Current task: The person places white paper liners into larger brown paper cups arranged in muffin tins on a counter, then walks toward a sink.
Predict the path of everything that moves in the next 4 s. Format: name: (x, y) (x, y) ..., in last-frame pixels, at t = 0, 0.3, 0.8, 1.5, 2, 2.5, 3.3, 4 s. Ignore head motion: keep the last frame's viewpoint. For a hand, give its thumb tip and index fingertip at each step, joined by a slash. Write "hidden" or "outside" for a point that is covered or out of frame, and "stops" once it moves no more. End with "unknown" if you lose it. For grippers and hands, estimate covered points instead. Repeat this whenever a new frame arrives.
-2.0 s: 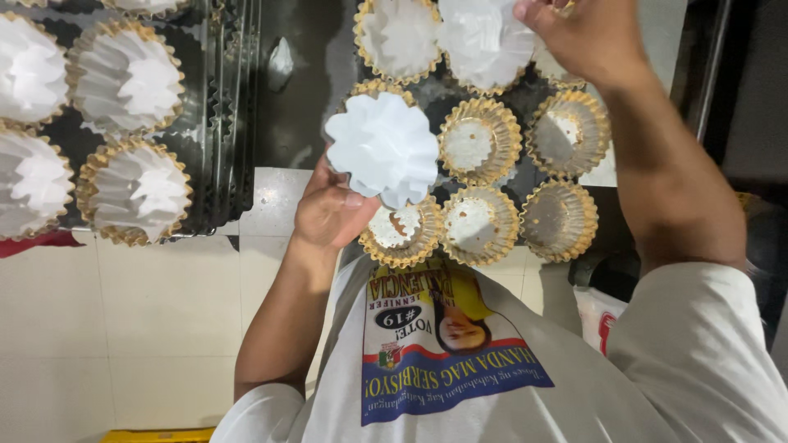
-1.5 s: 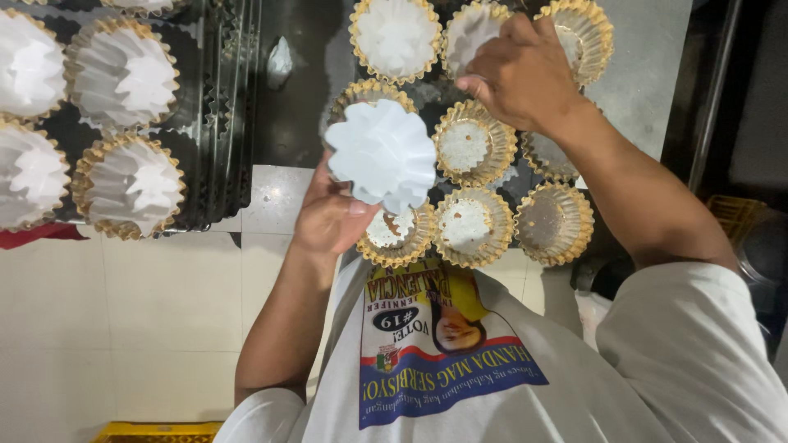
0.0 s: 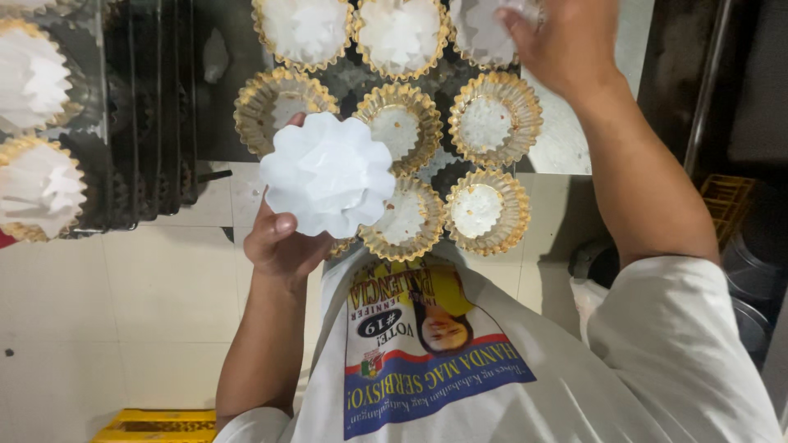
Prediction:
stack of white paper liners: (326, 175) (339, 173) (357, 169) (393, 163) (386, 176) (372, 162) (365, 178) (354, 193)
white paper liner: (490, 27) (545, 42) stops
white paper liner: hidden hidden hidden (379, 157) (371, 173) (408, 101) (363, 112) (363, 112)
left hand: (290, 221)/(305, 119) (319, 213)/(315, 123) (345, 209)/(333, 125) (368, 188)/(376, 121) (374, 192)/(374, 129) (348, 187)/(350, 141) (348, 208)/(335, 138) (336, 241)/(328, 146)
right hand: (496, 33)/(502, 13) (447, 60)/(454, 54) (401, 125)/(396, 109) (467, 105)/(465, 72) (440, 138)/(442, 109) (462, 63)/(458, 36) (402, 144)/(412, 125) (469, 120)/(486, 101)

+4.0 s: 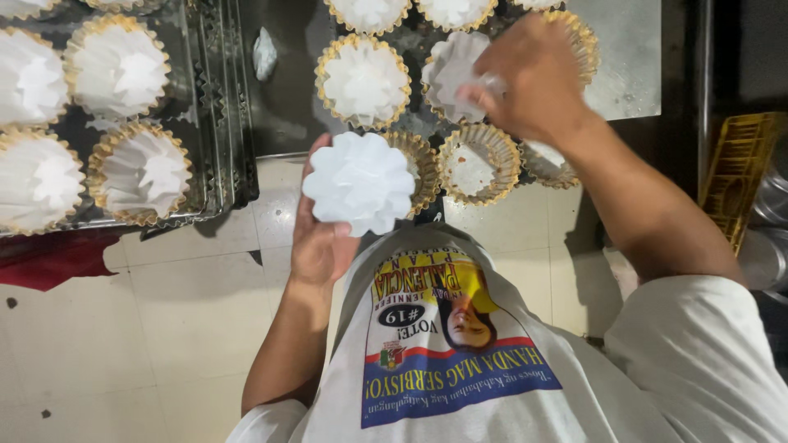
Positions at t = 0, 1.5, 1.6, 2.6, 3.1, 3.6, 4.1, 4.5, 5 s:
stack of white paper liners: (358, 182) (394, 181) (378, 183) (348, 198) (361, 201) (427, 201) (390, 201) (373, 210) (415, 207)
white paper liner: hidden (526, 58) (526, 59) (520, 80) stops
white paper liner: hidden hidden hidden (421, 146) (429, 142) (360, 144) stops
white paper liner: hidden hidden hidden hidden hidden hidden (486, 134) (452, 129) (443, 132)
left hand: (345, 231)/(328, 137) (383, 229)/(369, 126) (369, 235)/(350, 133) (343, 240)/(328, 144) (356, 243)/(344, 147) (407, 245)/(405, 146) (375, 243)/(373, 149) (358, 248)/(353, 157) (401, 246)/(396, 158)
right hand: (467, 99)/(482, 78) (552, 47)/(577, 39) (541, 70)/(561, 58) (449, 115)/(465, 119) (435, 197)/(446, 163) (467, 168)/(474, 163) (519, 113)/(528, 112) (464, 152)/(485, 125) (447, 184)/(459, 173)

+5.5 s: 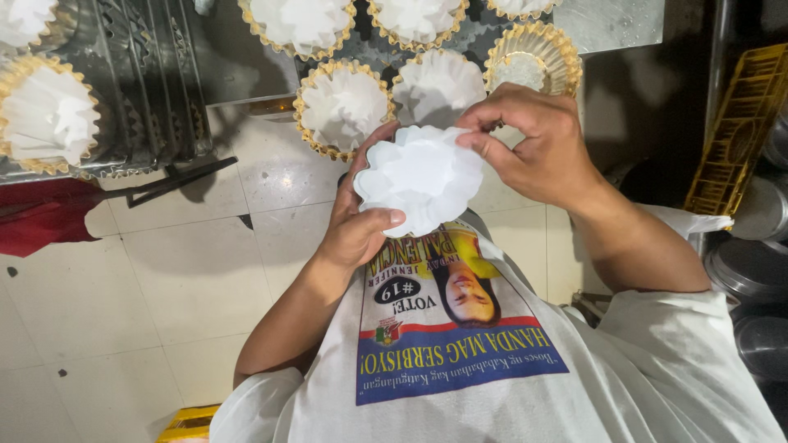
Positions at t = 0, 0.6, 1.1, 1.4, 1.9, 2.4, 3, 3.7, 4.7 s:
stack of white paper liners: (419, 180) (419, 184) (423, 197) (395, 203) (302, 245) (286, 232) (273, 240) (18, 310) (84, 293)
dark tray of fluted cups: (419, 18) (419, 18) (419, 18) (419, 18) (419, 18) (358, 27) (343, 6) outside outside
white paper liner: (299, 18) (299, 18) (299, 18) (299, 18) (299, 18) (255, 53) (249, 51) outside hidden
white paper liner: (417, 15) (417, 15) (417, 15) (417, 15) (417, 15) (361, 38) (352, 58) (10, 42) outside
white paper liner: (522, 5) (522, 5) (522, 5) (522, 5) (522, 5) (459, 11) (444, 43) (77, 88) outside
white paper liner: (343, 107) (343, 107) (343, 107) (343, 107) (343, 107) (296, 139) (293, 151) outside outside
white paper liner: (438, 87) (438, 87) (438, 87) (438, 87) (438, 87) (386, 127) (381, 152) (60, 215) outside
white paper liner: hidden hidden (446, 130) (552, 53) (507, 68) (470, 106) (465, 139) (162, 252) outside
left hand: (397, 218)/(394, 125) (403, 218)/(400, 129) (398, 220)/(404, 143) (373, 217)/(375, 158) (291, 228)/(297, 214) (267, 214)/(274, 177) (255, 223)/(255, 202) outside (36, 263)/(31, 228)
right hand: (464, 137)/(466, 123) (441, 150)/(448, 130) (508, 99)/(511, 109) (594, 30)/(604, 36) (503, 141)/(523, 100) outside outside outside outside/(175, 3)

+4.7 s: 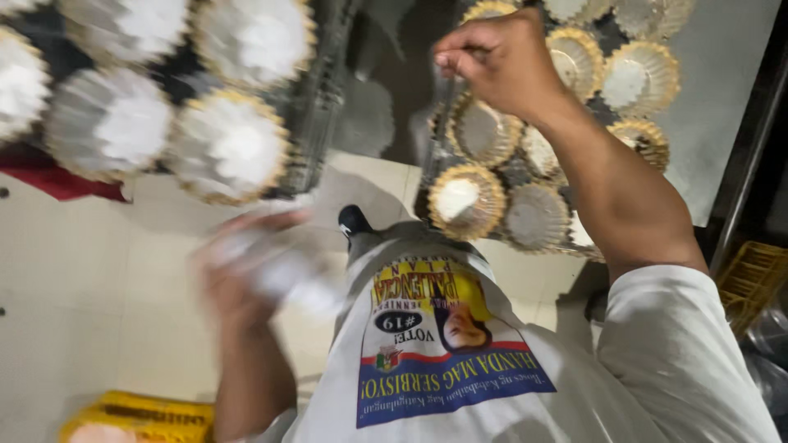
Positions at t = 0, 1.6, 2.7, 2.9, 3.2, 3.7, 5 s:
stack of white paper liners: (281, 265) (426, 97) (444, 90) (444, 90) (476, 84) (491, 82) (437, 95)
left hand: (256, 228)/(260, 196) (412, 97)/(401, 60) (424, 97)/(416, 48) (425, 98)/(417, 49) (452, 96)/(448, 43) (462, 95)/(459, 46) (418, 97)/(409, 52)
right hand: (450, 52)/(451, 57) outside unknown

